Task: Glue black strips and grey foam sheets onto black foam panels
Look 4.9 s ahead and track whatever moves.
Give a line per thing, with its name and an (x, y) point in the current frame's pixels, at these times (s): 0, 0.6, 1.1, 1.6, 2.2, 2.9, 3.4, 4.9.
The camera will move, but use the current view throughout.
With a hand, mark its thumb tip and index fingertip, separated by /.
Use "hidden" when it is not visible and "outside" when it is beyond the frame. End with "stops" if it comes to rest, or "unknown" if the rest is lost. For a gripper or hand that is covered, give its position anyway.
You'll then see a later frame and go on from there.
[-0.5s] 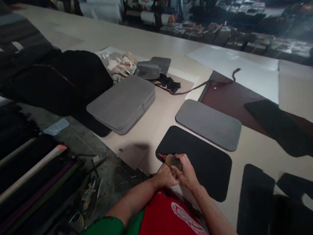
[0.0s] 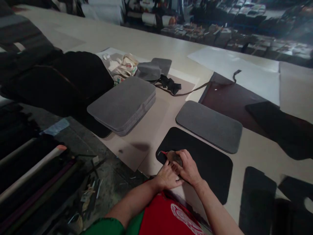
glue bottle with red nozzle: (173, 157) (182, 138) (188, 133) (213, 144) (251, 173) (256, 177) hidden (196, 196)
left hand: (185, 181)/(185, 167) (184, 182)/(185, 165) (185, 182)/(185, 165) (182, 181)/(185, 165) (180, 177)/(185, 164) (180, 162)/(182, 150) (181, 162)/(182, 144) (179, 151)/(182, 145)
right hand: (174, 161)/(175, 155) (182, 141)/(183, 136) (187, 135)/(189, 131) (209, 146)/(213, 142) (246, 172)/(254, 170) (250, 176)/(258, 176) unknown

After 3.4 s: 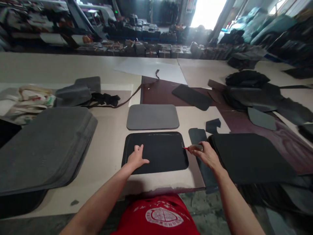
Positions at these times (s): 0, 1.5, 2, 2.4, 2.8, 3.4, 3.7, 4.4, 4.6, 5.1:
glue bottle with red nozzle: hidden (165, 178) (138, 173) (158, 174) (159, 174) (174, 163) (200, 142) (162, 137) (155, 139) (153, 137)
left hand: (148, 161)/(142, 146) (141, 153)/(143, 146) (144, 153)/(143, 146) (144, 153)/(143, 146) (145, 152)/(143, 146) (141, 147)/(140, 147) (117, 168)/(107, 158) (122, 180)/(109, 162) (132, 160)/(121, 151) (146, 157)/(137, 145)

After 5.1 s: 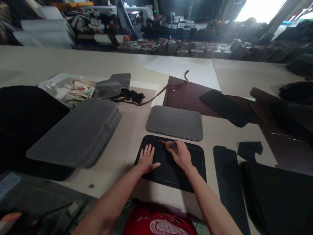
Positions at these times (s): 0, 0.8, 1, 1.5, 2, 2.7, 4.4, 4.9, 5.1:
glue bottle with red nozzle: (171, 146) (188, 153) (202, 153) (228, 126) (215, 122) stops
black strip: (230, 184) (230, 184) (230, 184) (230, 184) (230, 184) (224, 181) outside outside outside
right hand: (171, 149)/(173, 144) (191, 153)/(193, 151) (209, 154)/(204, 151) (226, 128)/(227, 126) (211, 125)/(218, 123) (226, 157)/(229, 158) outside unknown

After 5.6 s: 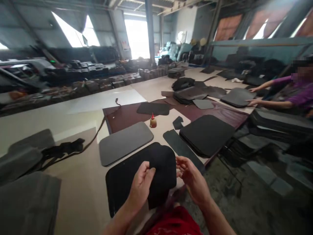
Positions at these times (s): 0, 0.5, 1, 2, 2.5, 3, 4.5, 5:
black strip: (160, 185) (156, 196) (149, 197) (141, 186) (142, 185) (143, 183) (139, 186) (139, 185)
left hand: (155, 167)/(154, 172) (165, 215)/(161, 202) (121, 223)/(125, 224) (110, 207)/(110, 210) (112, 202)/(110, 207) (113, 202)/(111, 208) (112, 204)/(111, 210) (113, 207)/(112, 212)
right hand: (188, 160)/(178, 158) (163, 166)/(163, 167) (177, 168)/(177, 166) (170, 160)/(171, 162) (170, 159)/(173, 160) (171, 160)/(173, 160) (169, 161)/(174, 158) (169, 161)/(174, 158)

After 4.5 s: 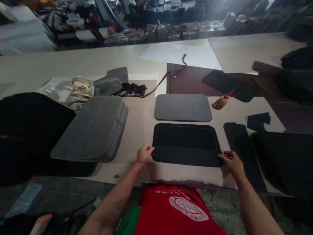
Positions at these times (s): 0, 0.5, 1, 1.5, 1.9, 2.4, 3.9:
left hand: (153, 148)/(152, 150) (153, 149)/(152, 152) (154, 149)/(153, 145) (190, 171)/(188, 154) (166, 166)/(161, 152) (166, 165)/(161, 151) (133, 142)/(151, 136)
right hand: (219, 154)/(224, 154) (219, 154)/(224, 154) (229, 155)/(231, 155) (208, 157)/(209, 155) (212, 157)/(212, 152) (207, 160)/(209, 151) (157, 155)/(159, 146)

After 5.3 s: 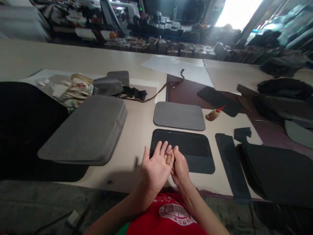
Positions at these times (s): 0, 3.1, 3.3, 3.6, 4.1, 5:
glue bottle with red nozzle: (214, 115) hidden hidden (193, 164) (173, 172) (165, 171)
left hand: (148, 146)/(160, 141) (168, 176)/(166, 161) (165, 172)/(164, 160) (147, 160)/(150, 154) (151, 164)/(152, 156) (151, 164)/(152, 157)

